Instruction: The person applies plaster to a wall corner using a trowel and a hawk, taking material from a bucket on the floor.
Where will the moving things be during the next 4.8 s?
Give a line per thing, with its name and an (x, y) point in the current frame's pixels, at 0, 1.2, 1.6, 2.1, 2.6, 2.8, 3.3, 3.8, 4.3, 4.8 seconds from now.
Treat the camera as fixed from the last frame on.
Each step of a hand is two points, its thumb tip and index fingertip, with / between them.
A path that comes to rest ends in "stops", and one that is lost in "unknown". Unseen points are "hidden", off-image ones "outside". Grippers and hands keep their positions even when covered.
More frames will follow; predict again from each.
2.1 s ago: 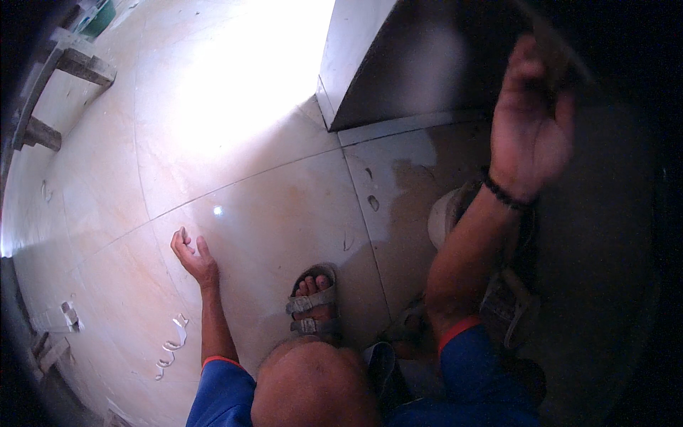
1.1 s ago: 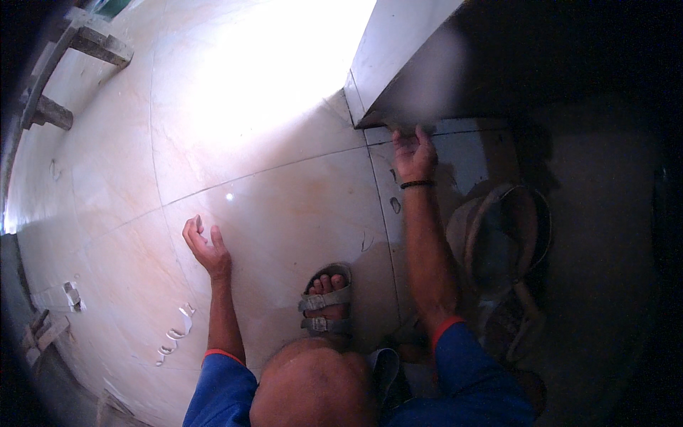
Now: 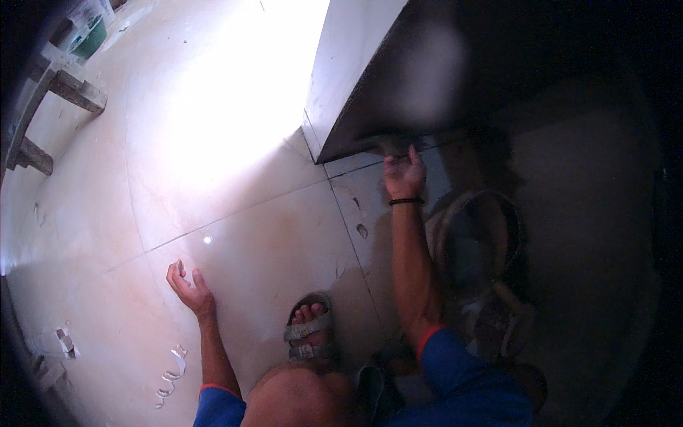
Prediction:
rectangular plastering trowel: (393, 142) (534, 206) (540, 208) (535, 194) (539, 190) (537, 187) (517, 161) (511, 120) (496, 108) (486, 121)
plaster-stained white bucket: (475, 241) (475, 241) (467, 251) (465, 248) (467, 262) (470, 272) (463, 282) stops
left hand: (195, 271)/(178, 262) (424, 243)/(424, 235) (436, 256)/(437, 252) (434, 255)/(436, 248) (428, 277)/(424, 256) (445, 288)/(441, 269) (361, 287)/(361, 261) (255, 272)/(247, 258) (236, 261)/(229, 247) (235, 265)/(231, 251)
right hand: (413, 145)/(408, 140) (547, 224)/(540, 204) (556, 232)/(545, 207) (556, 209)/(543, 186) (563, 206)/(551, 184) (558, 203)/(544, 179) (526, 165)/(519, 158) (520, 123)/(516, 117) (493, 115)/(503, 101) (485, 140)/(502, 123)

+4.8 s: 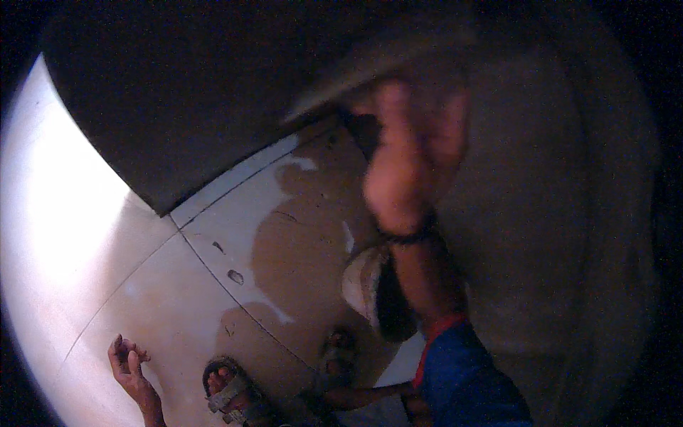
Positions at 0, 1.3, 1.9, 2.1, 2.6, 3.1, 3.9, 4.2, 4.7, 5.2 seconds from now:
rectangular plastering trowel: (379, 73) (294, 86) (275, 170) (224, 182) outside (223, 186) (340, 40) (224, 190) (219, 99) (493, 2)
left hand: (129, 350)/(120, 334) (85, 369)/(73, 362) (89, 368)/(76, 361) stops
right hand: (381, 103)/(407, 72) (341, 78)/(329, 77) (301, 160)/(289, 149) (246, 172)/(238, 166) (488, 2)/outside (243, 190)/(239, 185) (425, 84)/(399, 49) (244, 187)/(239, 182) (282, 98)/(271, 91) (573, 61)/outside

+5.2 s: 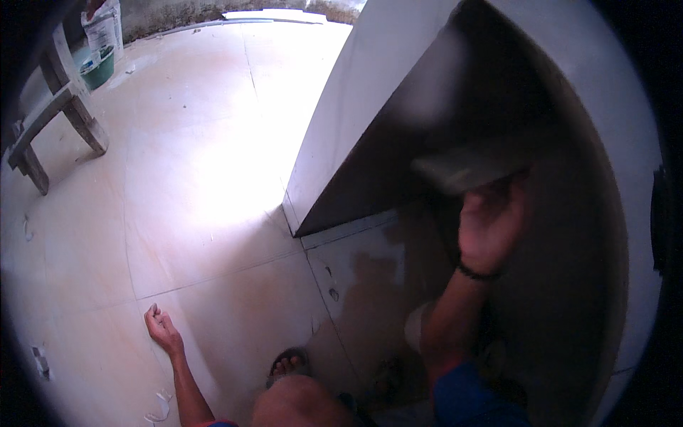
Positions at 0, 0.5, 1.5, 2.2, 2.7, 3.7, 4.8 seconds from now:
rectangular plastering trowel: (486, 162) (430, 102) (502, 154) (542, 128) (524, 143) (484, 249) (225, 287)
left hand: (162, 315)/(155, 305) (163, 314)/(155, 305) (155, 314)/(148, 306) (153, 317)/(145, 309) (154, 318)/(146, 309) (332, 281)/(370, 272) (230, 304)/(221, 286)
right hand: (515, 181)/(505, 151) (432, 112)/(478, 103) (522, 143)/(533, 135) (545, 124)/(557, 123) (523, 157)/(527, 144) (510, 267)/(506, 247) (338, 323)/(359, 300)

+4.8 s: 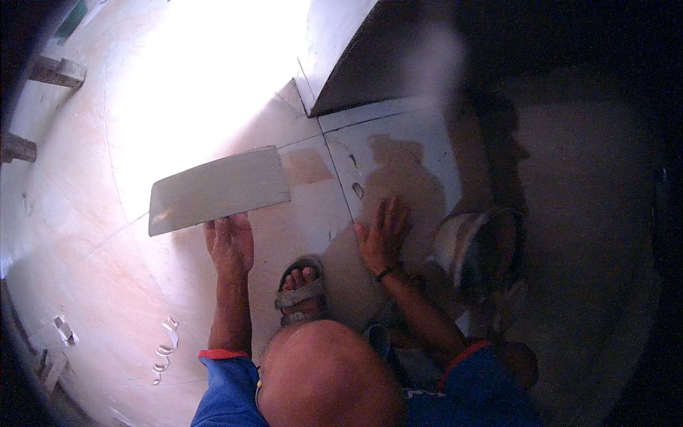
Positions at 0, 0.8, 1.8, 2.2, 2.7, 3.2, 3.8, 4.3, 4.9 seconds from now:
rectangular plastering trowel: (219, 190) (234, 186) (225, 197) (296, 198) hidden hidden hidden hidden (354, 218)
left hand: (225, 212)/(216, 189) (232, 213)/(228, 181) (227, 222)/(226, 193) (276, 214)/(290, 201) unknown
right hand: (358, 225)/(384, 200) (333, 200)/(353, 179) (405, 154)/(400, 135) (407, 182)/(408, 144) (390, 204)/(373, 191) (514, 241)/(515, 229) (502, 292)/(506, 280) (378, 321)/(382, 311) (343, 336)/(348, 327)

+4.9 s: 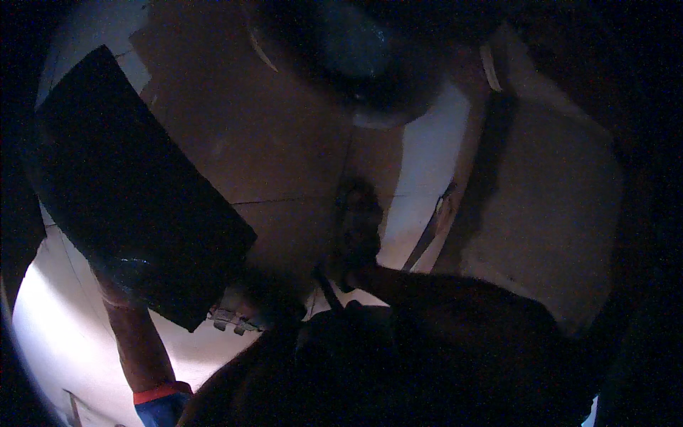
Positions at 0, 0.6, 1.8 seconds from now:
rectangular plastering trowel: (133, 192) (149, 250) (234, 234)
left hand: (93, 257)/(109, 213) (137, 319)/(133, 280) (231, 301)/(221, 278)
right hand: (319, 241)/(316, 224) (323, 251)/(318, 235) (450, 111)/(433, 96)

